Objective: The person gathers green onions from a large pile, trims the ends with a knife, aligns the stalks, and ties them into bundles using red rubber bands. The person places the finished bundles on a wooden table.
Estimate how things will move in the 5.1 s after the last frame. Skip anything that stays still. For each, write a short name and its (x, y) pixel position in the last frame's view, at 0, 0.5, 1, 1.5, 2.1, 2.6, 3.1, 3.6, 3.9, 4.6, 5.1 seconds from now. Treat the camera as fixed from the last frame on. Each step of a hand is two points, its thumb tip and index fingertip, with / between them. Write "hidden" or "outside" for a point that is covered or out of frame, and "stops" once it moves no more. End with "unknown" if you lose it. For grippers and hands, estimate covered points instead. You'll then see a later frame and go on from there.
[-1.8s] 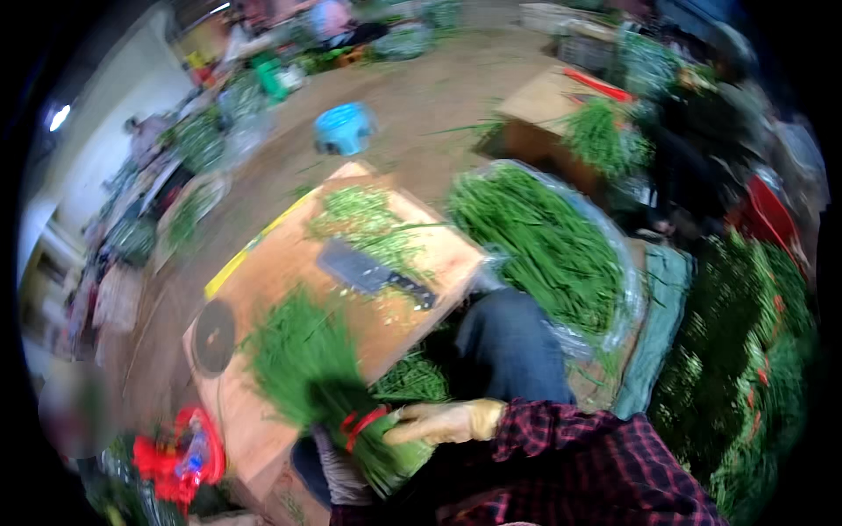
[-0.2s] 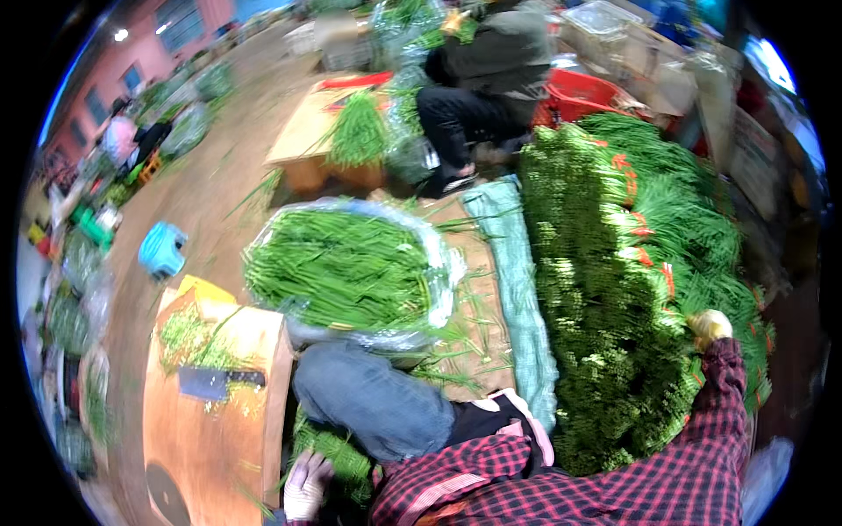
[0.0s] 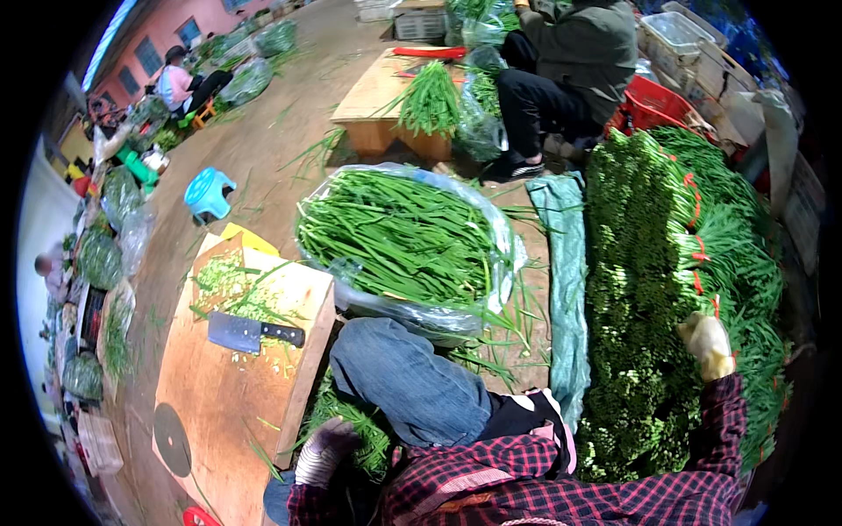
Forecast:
loose bunch of green onions: hidden hidden (353, 235) (376, 220) (347, 254) (338, 254) (370, 214) (349, 246) (354, 244) (374, 206) (358, 217)
left hand: (346, 439)/(349, 434) (315, 402)/(326, 388) (379, 281)/(383, 271) (347, 227)/(327, 242) (345, 249)/(342, 261) (351, 248)/(338, 264) (388, 217)/(343, 231) (355, 233)/(343, 241) (355, 240)/(356, 239) (415, 217)/(348, 209) (392, 220)/(360, 211)
right hand: (681, 331)/(688, 333) (375, 238)/(384, 207) (362, 257)/(365, 221) (381, 226)/(375, 208) (344, 217)/(348, 199) (312, 224)/(327, 225) (366, 193)/(360, 194) (323, 214)/(344, 219) (330, 209)/(341, 215) (388, 184)/(373, 193) (347, 186)/(337, 183)

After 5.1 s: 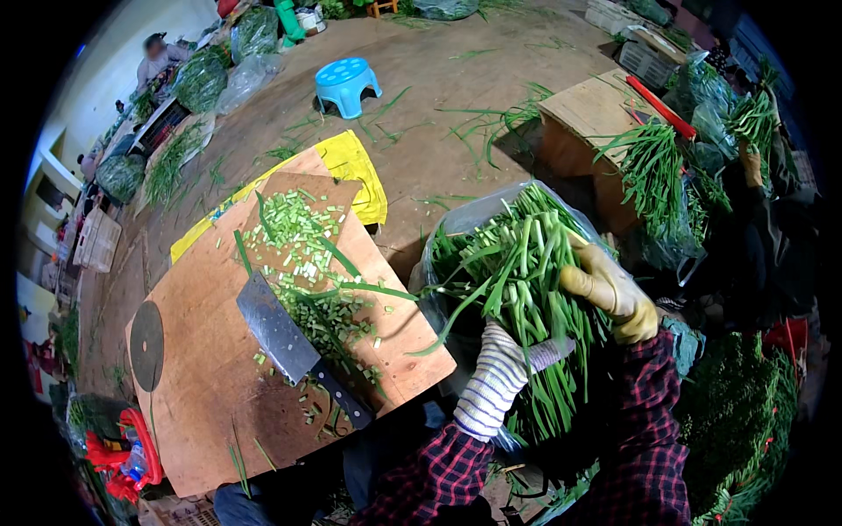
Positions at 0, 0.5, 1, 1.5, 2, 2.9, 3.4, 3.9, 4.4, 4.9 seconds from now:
loose bunch of green onions: (537, 305) (553, 298) (592, 332) (738, 358) outside (197, 414) (218, 407) (104, 432) (96, 401) (96, 392)
left hand: (572, 342)/(536, 281) (563, 359)/(532, 308) (530, 297)/(530, 259) (553, 346)/(564, 321) outside (221, 466)/(235, 444) (198, 398)/(212, 387) (163, 496)/(135, 434) (141, 444)/(115, 388) (136, 431)/(118, 370)
right hand: (569, 277)/(539, 231) (530, 310)/(540, 254) (581, 316)/(592, 266) (819, 301)/(805, 262) outside (278, 470)/(262, 425) (189, 383)/(226, 360) (147, 493)/(132, 450) (123, 444)/(107, 403) (106, 448)/(85, 376)

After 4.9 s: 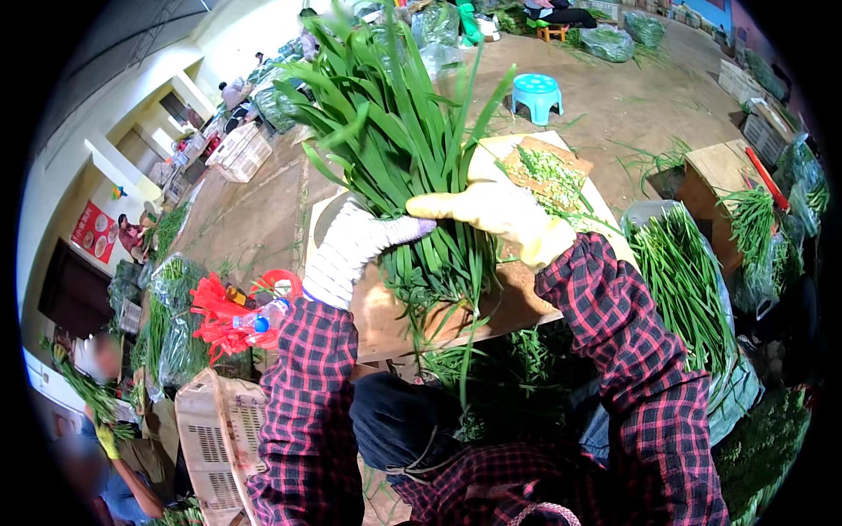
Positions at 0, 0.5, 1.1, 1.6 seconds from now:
loose bunch of green onions: (408, 178) (440, 183) (347, 243) (342, 311)
left hand: (431, 226)/(420, 183) (440, 172)/(435, 147) (299, 183)/(311, 183) (250, 282)/(259, 275)
right hand: (413, 212)/(402, 160) (399, 185)/(391, 132) (501, 335)/(509, 335) (489, 301)/(487, 291)

